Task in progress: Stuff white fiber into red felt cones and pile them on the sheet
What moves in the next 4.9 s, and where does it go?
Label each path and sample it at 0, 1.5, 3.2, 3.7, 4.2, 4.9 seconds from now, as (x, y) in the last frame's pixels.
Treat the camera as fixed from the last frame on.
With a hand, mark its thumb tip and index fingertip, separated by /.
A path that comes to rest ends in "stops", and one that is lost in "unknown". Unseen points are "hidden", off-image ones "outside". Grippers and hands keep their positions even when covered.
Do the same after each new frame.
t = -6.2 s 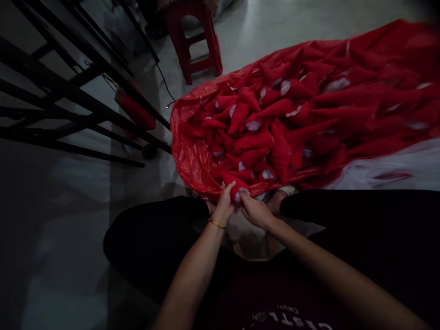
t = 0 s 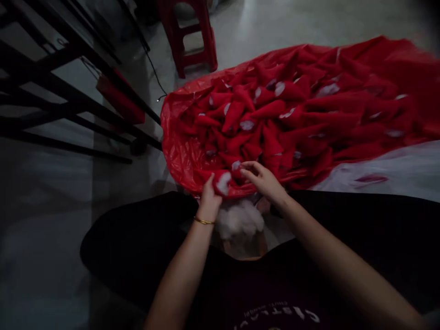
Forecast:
red felt cone: hidden (216, 197) hidden (217, 183) (216, 185) (222, 185)
tuft of white fiber: hidden (258, 178) (234, 173) (225, 180) (214, 189) hidden
right hand: (241, 177)/(239, 173) (262, 176)/(264, 177) (238, 176)/(235, 175) (221, 198)/(219, 197) (223, 202)/(217, 192) (231, 195)/(224, 193)

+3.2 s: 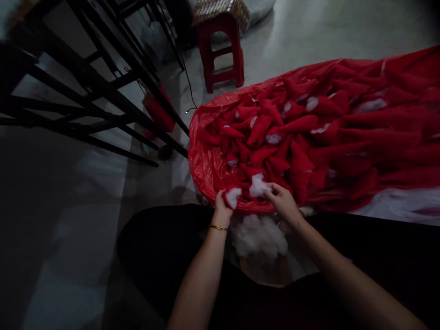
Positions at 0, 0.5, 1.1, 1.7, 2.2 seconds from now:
tuft of white fiber: (258, 186) (250, 192) (238, 200) hidden hidden
right hand: (263, 190)/(259, 187) (244, 210)/(242, 209) (247, 214)/(241, 203) (255, 208)/(246, 206) (249, 213)/(245, 210)

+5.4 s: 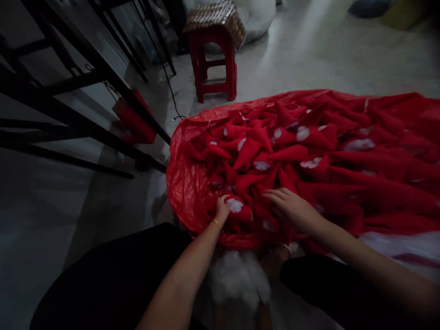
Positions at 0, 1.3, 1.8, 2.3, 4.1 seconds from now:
red felt cone: hidden hidden hidden (240, 203) (240, 225)
left hand: (231, 203)/(231, 197) (214, 216)/(217, 203) unknown

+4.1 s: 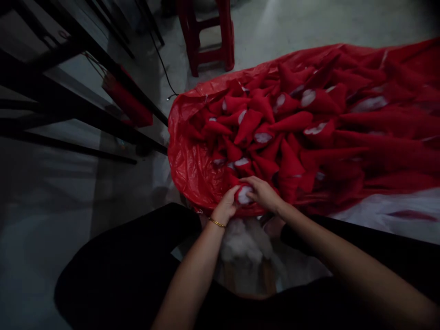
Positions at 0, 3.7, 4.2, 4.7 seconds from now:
red felt cone: (243, 195) (236, 211) stops
right hand: (249, 193)/(240, 181) (242, 215)/(238, 212) (241, 221)/(234, 218) (238, 232)/(232, 217)

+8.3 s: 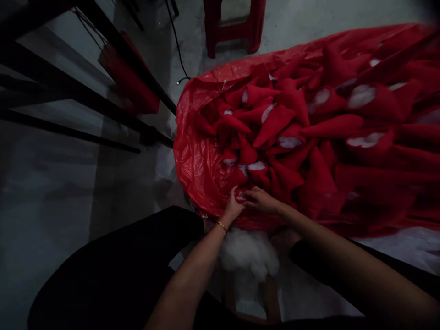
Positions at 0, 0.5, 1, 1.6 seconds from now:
red felt cone: (241, 195) (242, 193) (229, 188) hidden
left hand: (249, 205)/(239, 188) (244, 196)/(243, 194) (224, 194)/(222, 191) (249, 210)/(246, 199)
right hand: (244, 203)/(242, 199) (250, 183)/(248, 185) (238, 179)/(234, 178) (264, 195)/(259, 199)

